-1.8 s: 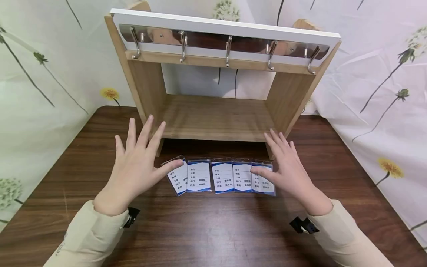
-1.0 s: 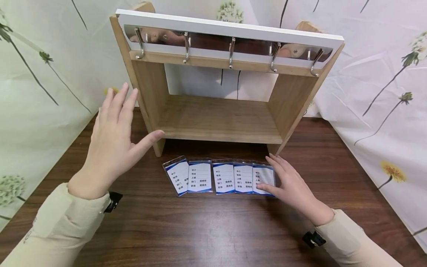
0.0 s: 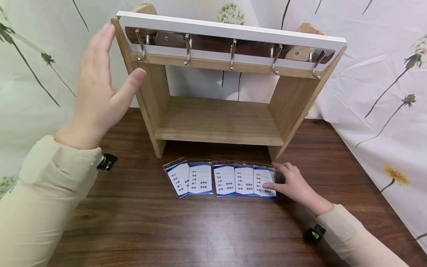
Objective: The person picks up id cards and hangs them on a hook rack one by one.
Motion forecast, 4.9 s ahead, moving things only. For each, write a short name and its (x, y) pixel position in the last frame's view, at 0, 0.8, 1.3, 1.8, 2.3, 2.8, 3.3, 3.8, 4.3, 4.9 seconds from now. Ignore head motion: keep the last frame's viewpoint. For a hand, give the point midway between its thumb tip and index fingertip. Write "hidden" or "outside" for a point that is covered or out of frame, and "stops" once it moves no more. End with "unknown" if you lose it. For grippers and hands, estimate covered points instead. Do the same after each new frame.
blue and white ID card in clear sleeve: (264, 181) (264, 181) (264, 181) (265, 183) (268, 182) (270, 181) (272, 170) (273, 160) (281, 134) (298, 107)
left hand: (120, 49) (123, 19) stops
right hand: (259, 174) (257, 178) (256, 178) (256, 177) (261, 172) (268, 165) (274, 159) (275, 148) (285, 120) (303, 89)

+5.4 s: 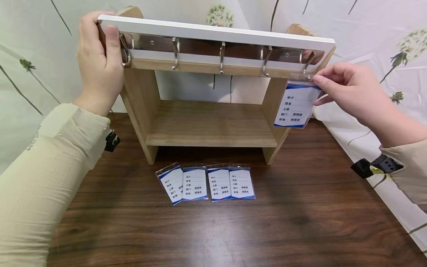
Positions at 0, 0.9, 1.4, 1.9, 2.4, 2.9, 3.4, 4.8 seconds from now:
blue and white ID card in clear sleeve: (297, 103) (291, 98) stops
right hand: (302, 82) (298, 78) (301, 86) (295, 109) (280, 128) (267, 140) (253, 148) (237, 170)

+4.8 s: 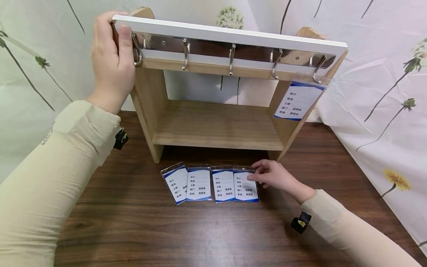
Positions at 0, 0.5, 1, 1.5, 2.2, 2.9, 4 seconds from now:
blue and white ID card in clear sleeve: (246, 185) (246, 185) (246, 185) (247, 186) (249, 186) (250, 187) (269, 153)
right hand: (241, 172) (239, 175) (237, 177) (238, 180) (242, 177) (248, 165) (270, 137)

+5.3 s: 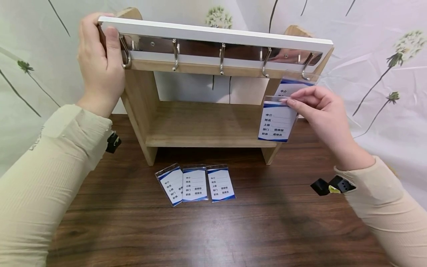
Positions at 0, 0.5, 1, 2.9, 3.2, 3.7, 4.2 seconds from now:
blue and white ID card in clear sleeve: (278, 120) (272, 111) (265, 105) (263, 105) (261, 103) (257, 99) (258, 99)
right hand: (280, 100) (272, 88) (266, 79) (258, 73) (257, 72) (259, 71) (267, 84)

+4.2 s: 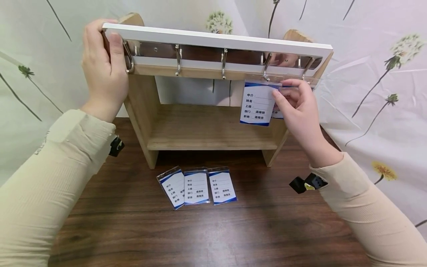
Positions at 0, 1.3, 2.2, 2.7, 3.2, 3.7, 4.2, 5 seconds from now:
right hand: (268, 88) (275, 125) (251, 147) (235, 156) (224, 165) (219, 174) (217, 179) (216, 181)

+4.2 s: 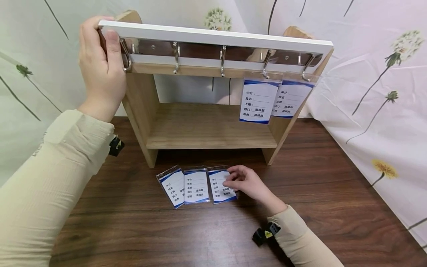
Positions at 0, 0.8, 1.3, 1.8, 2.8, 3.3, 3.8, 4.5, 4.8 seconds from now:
blue and white ID card in clear sleeve: (222, 185) (222, 185) (222, 185) (222, 185) (225, 193) (225, 193) (228, 192) (226, 188) (226, 186)
right hand: (217, 177) (216, 179) (214, 179) (214, 181) (214, 183) (216, 186) (220, 185) (219, 178) (219, 177)

